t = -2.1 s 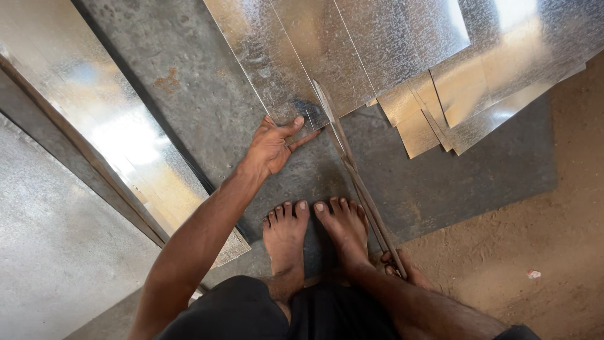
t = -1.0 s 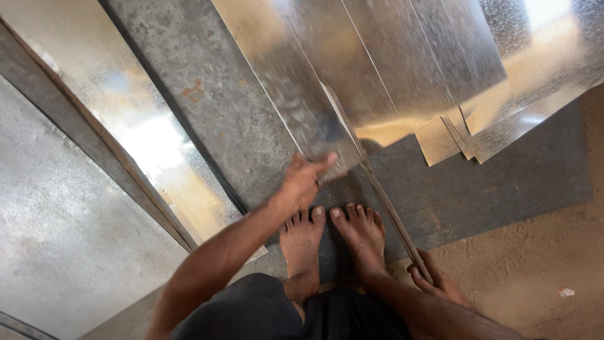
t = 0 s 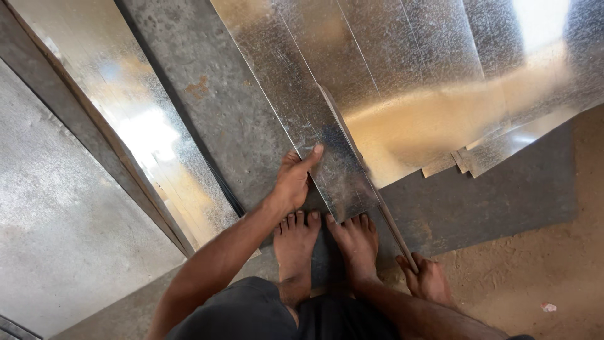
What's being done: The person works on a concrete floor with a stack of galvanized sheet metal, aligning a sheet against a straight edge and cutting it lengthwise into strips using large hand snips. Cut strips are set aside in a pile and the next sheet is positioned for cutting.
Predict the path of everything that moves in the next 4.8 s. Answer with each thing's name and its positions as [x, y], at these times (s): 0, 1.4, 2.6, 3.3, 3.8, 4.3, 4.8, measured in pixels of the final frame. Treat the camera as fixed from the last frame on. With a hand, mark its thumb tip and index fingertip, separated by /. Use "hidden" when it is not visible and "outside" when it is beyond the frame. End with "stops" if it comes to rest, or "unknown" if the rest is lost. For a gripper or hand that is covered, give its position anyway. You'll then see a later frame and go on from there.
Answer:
large rusty hand snips: [366, 172] [347, 135] [332, 129] [361, 164] [348, 136] [321, 98] [320, 102]
scribed galvanized metal sheet: [377, 90] [388, 81] [411, 83] [400, 91] [404, 97] stops
galvanized metal strip: [297, 113] [301, 122] [245, 100] [317, 147] [321, 151] [317, 157] [316, 158]
left hand: [320, 153]/[322, 148] [342, 190]/[345, 185] [207, 200]/[246, 204] [316, 147]/[315, 138] [333, 169]/[331, 160] [337, 182]/[337, 179] [329, 186]/[329, 178]
right hand: [400, 259]/[411, 272] [393, 249]/[397, 234] [364, 204]/[375, 195] [395, 249]/[406, 255] [390, 233]/[394, 227] [384, 216]/[386, 198] [378, 212]/[379, 199]

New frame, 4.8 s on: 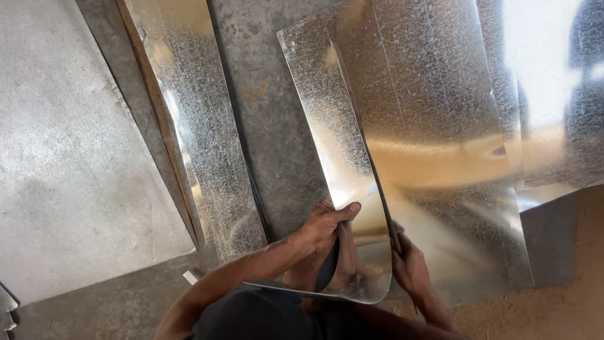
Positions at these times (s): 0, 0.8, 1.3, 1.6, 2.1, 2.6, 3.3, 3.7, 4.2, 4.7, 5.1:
large rusty hand snips: [361, 132] [349, 128] [338, 139] [338, 139] [338, 139] [357, 206] [391, 225] [385, 206] stops
scribed galvanized metal sheet: [434, 146] [437, 160] [437, 160] [441, 168] [379, 106] [358, 80] [363, 79] [372, 91] [373, 92] [371, 93] [375, 107]
galvanized metal strip: [349, 179] [290, 138] [209, 121] [207, 133] stops
left hand: [355, 207]/[356, 200] [288, 133]/[285, 128] [208, 103]/[198, 100] [241, 134]/[204, 110] [303, 177]/[351, 186] [323, 166]/[323, 169] [340, 137]/[334, 127] [348, 147]/[338, 137] [349, 145]/[346, 137] [350, 144]/[344, 137] [361, 187]/[354, 182]
right hand: [389, 242]/[390, 231] [367, 229]/[384, 224] [475, 247]/[530, 236] [525, 235]/[529, 243] [537, 146]/[535, 132] [355, 237]/[377, 216] [352, 250]/[356, 241] [407, 315]/[404, 307] [410, 311]/[414, 302] [406, 309]/[414, 328] [411, 309]/[408, 308]

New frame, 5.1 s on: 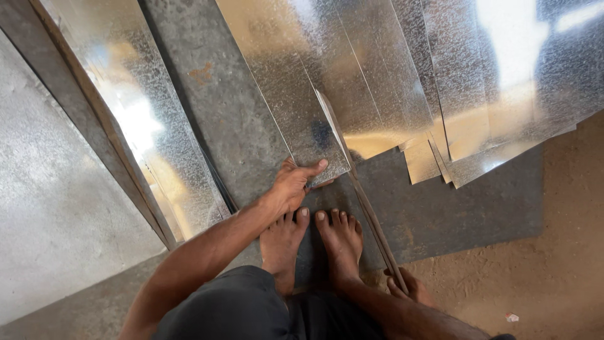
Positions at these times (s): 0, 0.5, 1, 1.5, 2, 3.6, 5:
large rusty hand snips: [356, 179] [360, 184] [358, 176] [350, 164] [340, 136] [330, 156] [334, 114]
scribed galvanized metal sheet: [330, 76] [343, 90] [355, 92] [361, 96] [361, 91] hidden [373, 107]
galvanized metal strip: hidden [296, 115] [298, 117] [296, 120] [297, 127] hidden [314, 149]
left hand: [326, 164]/[319, 159] [340, 200]/[339, 190] [321, 160]/[321, 159] [327, 179]/[326, 175] [328, 191]/[329, 182] unknown
right hand: [389, 278]/[387, 277] [392, 273]/[388, 269] [388, 273]/[389, 266] [380, 255]/[388, 266] [378, 250]/[378, 232] [369, 252]/[374, 244] [370, 224]/[366, 214]

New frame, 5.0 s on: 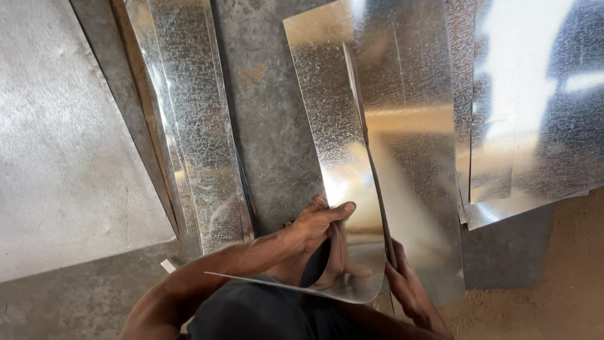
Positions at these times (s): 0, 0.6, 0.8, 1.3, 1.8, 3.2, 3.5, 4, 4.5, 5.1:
large rusty hand snips: [368, 146] [360, 112] [359, 113] [337, 137] [337, 140] [370, 188] [380, 226] [372, 199] stops
scribed galvanized metal sheet: [406, 146] [408, 151] [410, 153] [405, 170] [405, 170] [349, 48] [345, 61] [349, 86] [348, 83] [347, 97]
galvanized metal strip: [347, 179] [344, 181] [344, 180] [251, 146] [199, 114] [198, 121] stops
left hand: [348, 202]/[349, 193] [347, 215]/[350, 211] [348, 218]/[351, 212] [241, 84]/[234, 88] [188, 75]/[167, 66] [333, 102]/[334, 95] [339, 118]/[337, 106] [344, 143]/[345, 137] [341, 135]/[339, 127] [348, 182]/[348, 173]
right hand: [386, 261]/[381, 249] [378, 234]/[379, 224] [370, 222]/[372, 203] [350, 243]/[372, 229] [425, 261]/[464, 251] [382, 274]/[393, 259] [355, 270]/[358, 252] [383, 298]/[382, 290] [382, 296]/[383, 307] [383, 296]/[383, 296]

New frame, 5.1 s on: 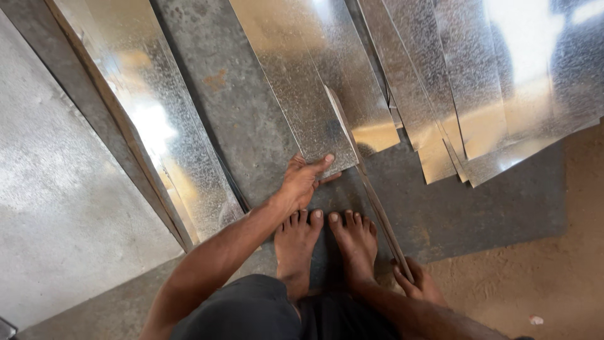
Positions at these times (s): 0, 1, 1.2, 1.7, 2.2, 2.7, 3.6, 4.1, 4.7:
large rusty hand snips: [365, 177] [365, 173] [361, 171] [345, 120] [348, 133] [326, 79] [362, 161] [378, 170] [365, 152]
scribed galvanized metal sheet: [316, 76] [348, 93] [359, 105] [365, 101] [363, 103] [360, 92] [378, 131] [383, 129] [384, 132]
galvanized metal strip: hidden [305, 113] [307, 124] [313, 127] [307, 120] [311, 121] [321, 148] [335, 150] [339, 157]
left hand: [331, 159]/[329, 151] [331, 166]/[331, 158] [340, 191]/[341, 185] [342, 193]/[347, 187] [340, 190]/[342, 185] [338, 190]/[344, 187] [285, 211]/[323, 229] [339, 161]/[339, 153] [344, 176]/[344, 165]
right hand: [394, 267]/[396, 268] [398, 267]/[397, 268] [395, 268]/[395, 265] [387, 255]/[386, 228] [389, 249]/[388, 241] [371, 202]/[373, 181] [395, 254]/[406, 259] [405, 263]/[407, 263] [392, 252]/[396, 252]

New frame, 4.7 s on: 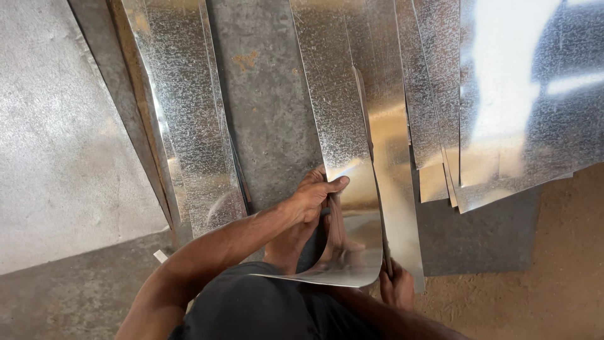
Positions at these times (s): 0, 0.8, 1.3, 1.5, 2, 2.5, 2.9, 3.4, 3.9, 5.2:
large rusty hand snips: [373, 161] [365, 109] [357, 118] [337, 128] [336, 133] [336, 133] [336, 133] [336, 133] [336, 133] [387, 213]
scribed galvanized metal sheet: [390, 146] [390, 143] [388, 158] [388, 158] [388, 155] [230, 74] [201, 115] [253, 69] stops
galvanized metal strip: [347, 161] [350, 172] [307, 133] [221, 118] [188, 103] hidden hidden hidden hidden hidden
wide galvanized metal sheet: [533, 90] [533, 90] [533, 90] [533, 90] [533, 90] [533, 90] [538, 136] [586, 75] [460, 104] [415, 81]
left hand: [348, 179]/[350, 169] [348, 210]/[346, 206] [306, 138]/[302, 135] [207, 50]/[202, 52] [239, 104]/[215, 75] [239, 136]/[237, 124] [191, 156]/[173, 150] [291, 137]/[291, 130] [350, 173]/[352, 170] [346, 128]/[336, 117]
right hand: [378, 261]/[380, 262] [382, 231]/[380, 219] [362, 218]/[375, 217] [364, 233]/[381, 223] [410, 227]/[425, 228] [429, 159]/[448, 134] [510, 179]/[501, 181] [462, 180]/[458, 180] [409, 222]/[395, 224] [331, 236]/[334, 218]

